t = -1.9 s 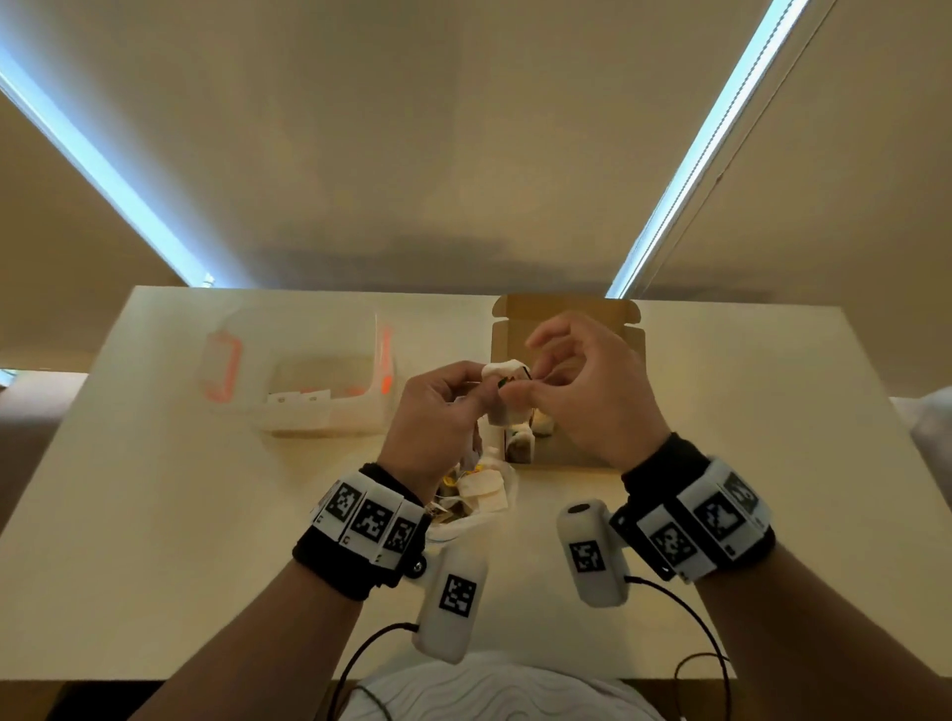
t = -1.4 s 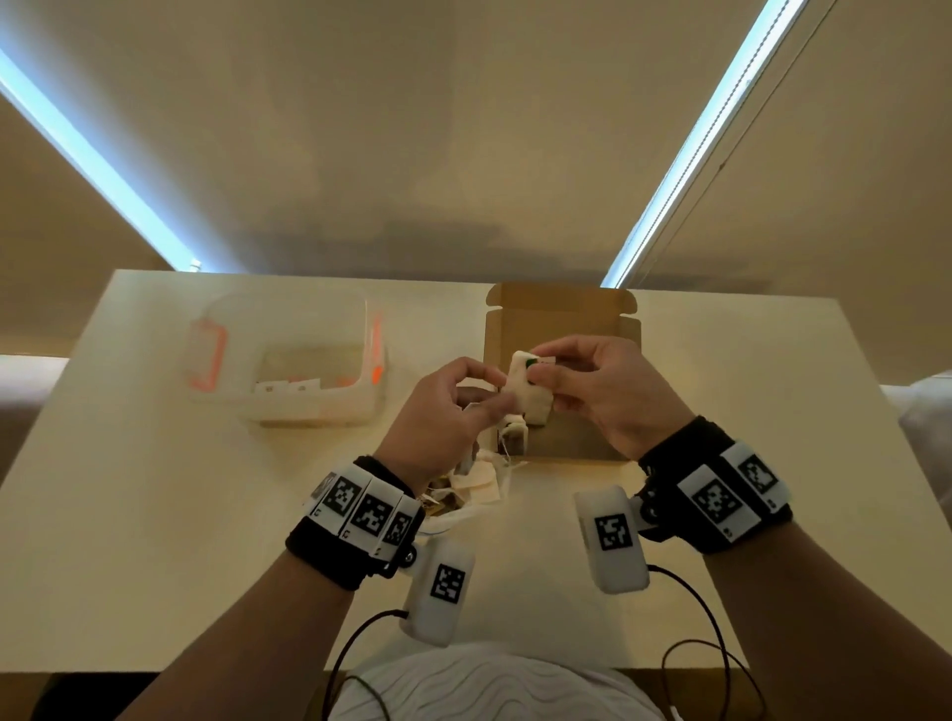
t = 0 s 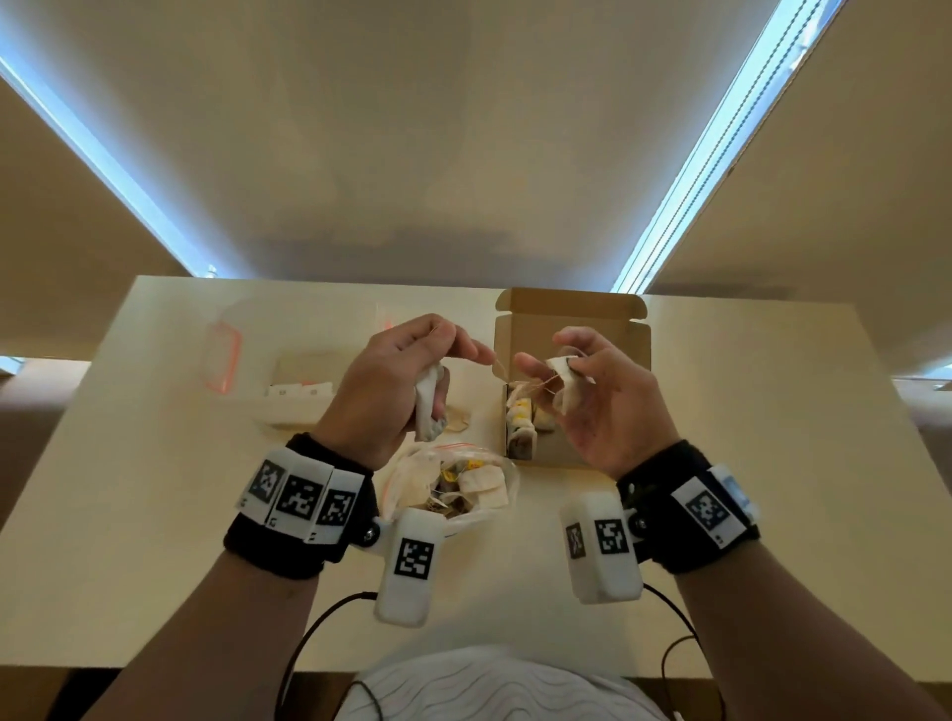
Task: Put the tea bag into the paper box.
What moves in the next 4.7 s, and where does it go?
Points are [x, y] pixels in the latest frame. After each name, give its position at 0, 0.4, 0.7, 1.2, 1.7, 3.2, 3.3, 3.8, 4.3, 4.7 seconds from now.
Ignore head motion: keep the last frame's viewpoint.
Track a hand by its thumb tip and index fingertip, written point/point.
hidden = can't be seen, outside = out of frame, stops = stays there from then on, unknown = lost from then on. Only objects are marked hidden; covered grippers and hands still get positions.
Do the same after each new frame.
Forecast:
white tea bag with green and red tag: [565, 382] [533, 374] [555, 422] [516, 431] hidden [539, 416] [550, 417] [557, 438] [545, 435] [592, 436]
left hand: [443, 326]/[467, 359] [510, 391]/[516, 370] [491, 361]/[509, 369] [410, 313]/[441, 331] [402, 314]/[429, 336] [481, 368]/[467, 389] [469, 353]/[456, 380] [546, 431]/[546, 426] [472, 408]/[482, 373] [423, 372]/[424, 395]
right hand: [568, 367]/[559, 343] [545, 352]/[532, 338] [535, 382]/[524, 343] [555, 417]/[554, 378] [564, 373]/[562, 363] [614, 289]/[610, 292] [616, 294]/[613, 297] [536, 305]/[528, 311] [585, 311]/[579, 319] [589, 363]/[585, 371]

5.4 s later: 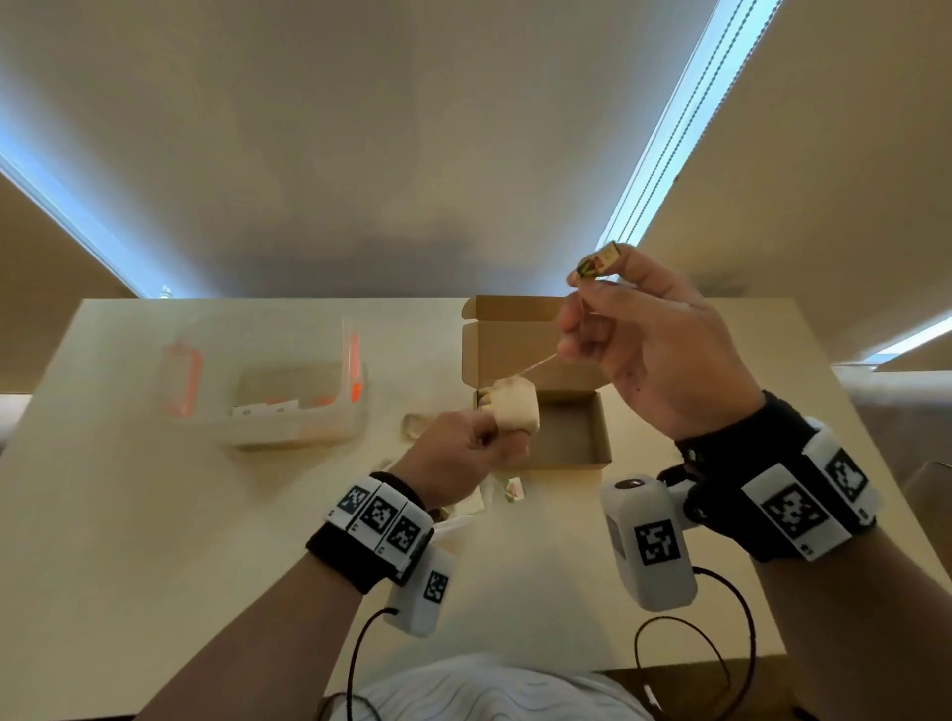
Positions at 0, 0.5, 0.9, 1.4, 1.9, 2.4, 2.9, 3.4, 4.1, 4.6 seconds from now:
white tea bag with green and red tag: [513, 404] [509, 381] [484, 372] [486, 377] [514, 435] [509, 431] [507, 437] [527, 431] [516, 402] [516, 402]
left hand: [520, 437]/[521, 447] [524, 420]/[523, 431] [468, 358]/[474, 368] [461, 364]/[476, 363] [506, 423]/[509, 429] [500, 407]/[516, 407] [494, 411]/[510, 423] [413, 448]/[429, 450] [386, 443]/[398, 445] [371, 453]/[380, 455]
right hand: [580, 286]/[574, 288] [507, 392]/[513, 396] [512, 402]/[511, 402] [502, 423]/[495, 424] [514, 394]/[496, 391] [528, 389]/[520, 389] [499, 408]/[505, 409] [518, 422]/[524, 420] [438, 421]/[434, 414] [422, 416]/[423, 419]

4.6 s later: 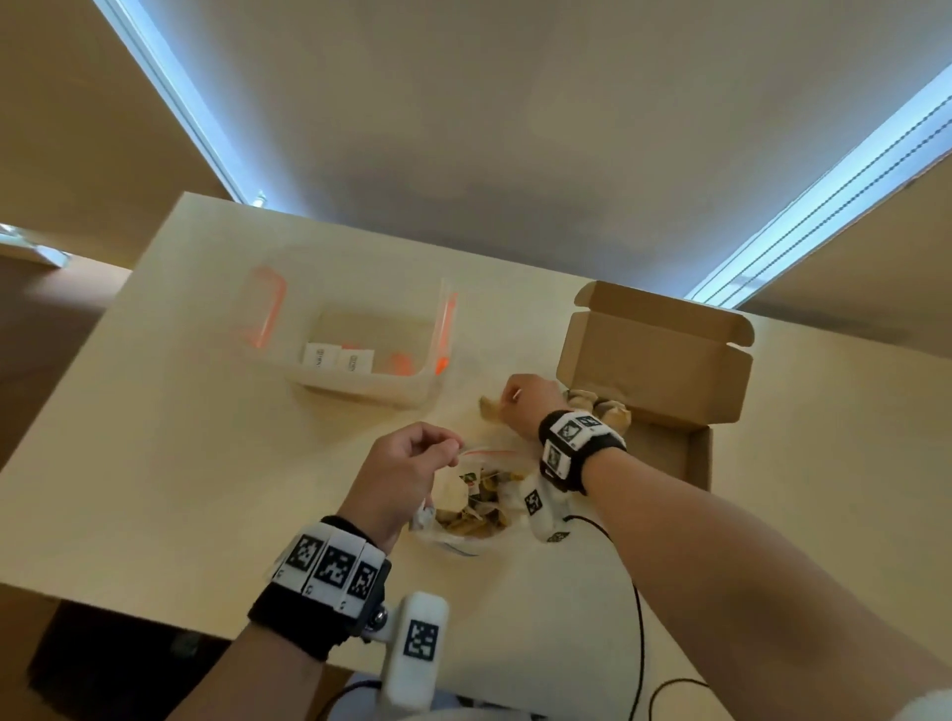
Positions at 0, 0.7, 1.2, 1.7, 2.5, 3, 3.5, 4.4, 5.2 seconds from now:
tan tea bag: [492, 407] [672, 452] [624, 453] [622, 443] [621, 430] stops
white tea bag with dark tag: hidden hidden hidden hidden hidden hidden [528, 465] [581, 460] [568, 434]
left hand: [449, 444]/[458, 448] [598, 465]/[589, 456] [535, 461]/[532, 461] [527, 461]/[525, 461] [529, 458]/[528, 461] [522, 439]/[528, 457] [521, 408]/[536, 427] [581, 443]/[582, 452] [567, 396]/[565, 405]
right hand: [501, 402]/[502, 406] [630, 442]/[626, 437] [612, 451]/[610, 456] [604, 449]/[616, 439] [612, 436]/[617, 420] [643, 434]/[649, 416] [505, 488]/[541, 441] [599, 482]/[589, 433] [591, 517]/[612, 508]

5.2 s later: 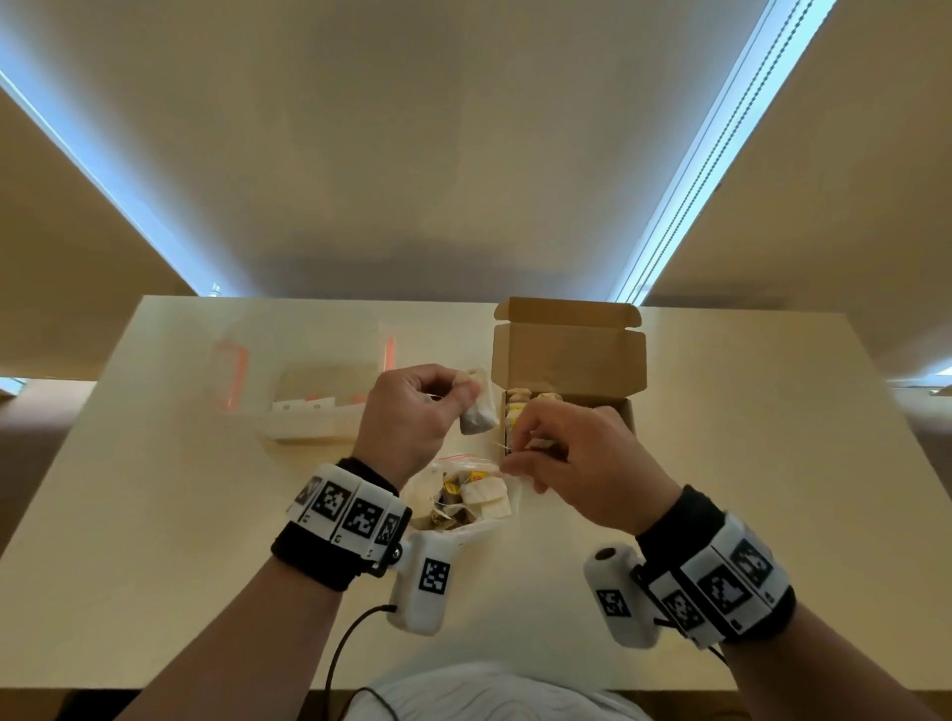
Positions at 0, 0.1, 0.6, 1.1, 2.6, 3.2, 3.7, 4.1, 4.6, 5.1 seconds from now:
white tea bag with dark tag: [476, 404] [490, 411] [517, 424] [535, 439] [542, 426] hidden hidden hidden hidden hidden
pale tea bag: hidden hidden hidden hidden [467, 455] [522, 445] [544, 439] [542, 437] [542, 437] hidden
left hand: [473, 379]/[474, 387] [488, 389]/[487, 397] [501, 417]/[519, 425] [525, 434]/[521, 420] [449, 404]/[503, 431] [499, 452]/[497, 453] [445, 482]/[448, 495] [454, 495]/[464, 489] [479, 485]/[485, 490] [471, 466]/[472, 459]
right hand: [500, 458]/[512, 447] [508, 439]/[505, 446] [514, 425]/[528, 405] [532, 435]/[534, 429] [462, 474]/[461, 437] [524, 445]/[525, 438] [543, 440]/[545, 436] [538, 436]/[542, 429] [490, 503]/[503, 475] [479, 441]/[480, 428]

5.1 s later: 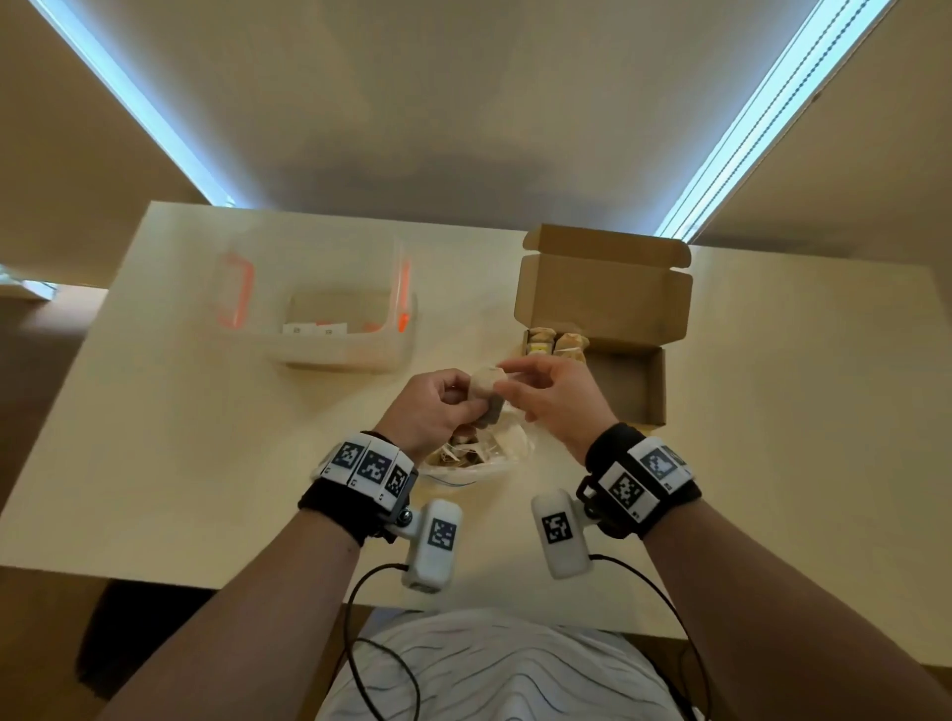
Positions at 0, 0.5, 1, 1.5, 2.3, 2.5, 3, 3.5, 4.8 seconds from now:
tea bag with yellow tag: [488, 394] [516, 372] [483, 308] [507, 340] [570, 379] stops
clear zip bag of tea bags: [473, 449] [473, 449] [473, 449] [473, 449] [473, 449] [473, 449] [473, 449] [478, 409] [462, 430]
left hand: [484, 408]/[486, 401] [510, 358]/[511, 353] [465, 290]/[470, 290] [492, 324]/[498, 322] [481, 424]/[491, 438] [466, 440]/[481, 443] [467, 425]/[478, 434] [430, 442]/[428, 407] [448, 423]/[452, 416]
right hand: [494, 382]/[496, 368] [515, 378]/[516, 332] [507, 395]/[493, 384] [533, 379]/[521, 374] [574, 384]/[578, 375] [562, 384]/[572, 376] [565, 392]/[571, 384] [511, 414]/[504, 413] [512, 411]/[520, 415]

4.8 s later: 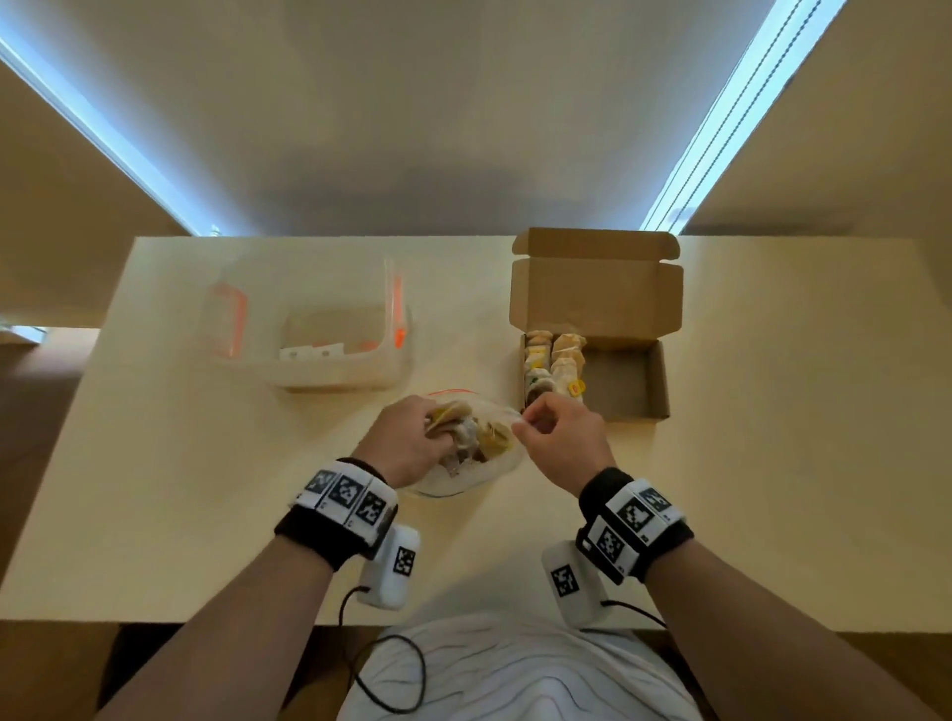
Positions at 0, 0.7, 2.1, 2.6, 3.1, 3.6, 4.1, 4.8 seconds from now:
bunch of tea bags: [454, 431] [401, 360] [465, 445] [450, 411] [425, 340] [407, 321] [379, 346] [444, 417]
left hand: [453, 435]/[457, 428] [397, 337]/[420, 327] [473, 434]/[484, 432] [469, 390]/[463, 394] [434, 310]/[446, 303] [420, 277]/[440, 279] [385, 320]/[396, 318] [486, 397]/[476, 402]
right hand: [516, 418]/[525, 421] [535, 413]/[524, 396] [506, 463]/[495, 406] [504, 461]/[495, 393] [497, 455]/[484, 416] [457, 512]/[439, 517] [415, 511]/[419, 509] [519, 435]/[526, 425]

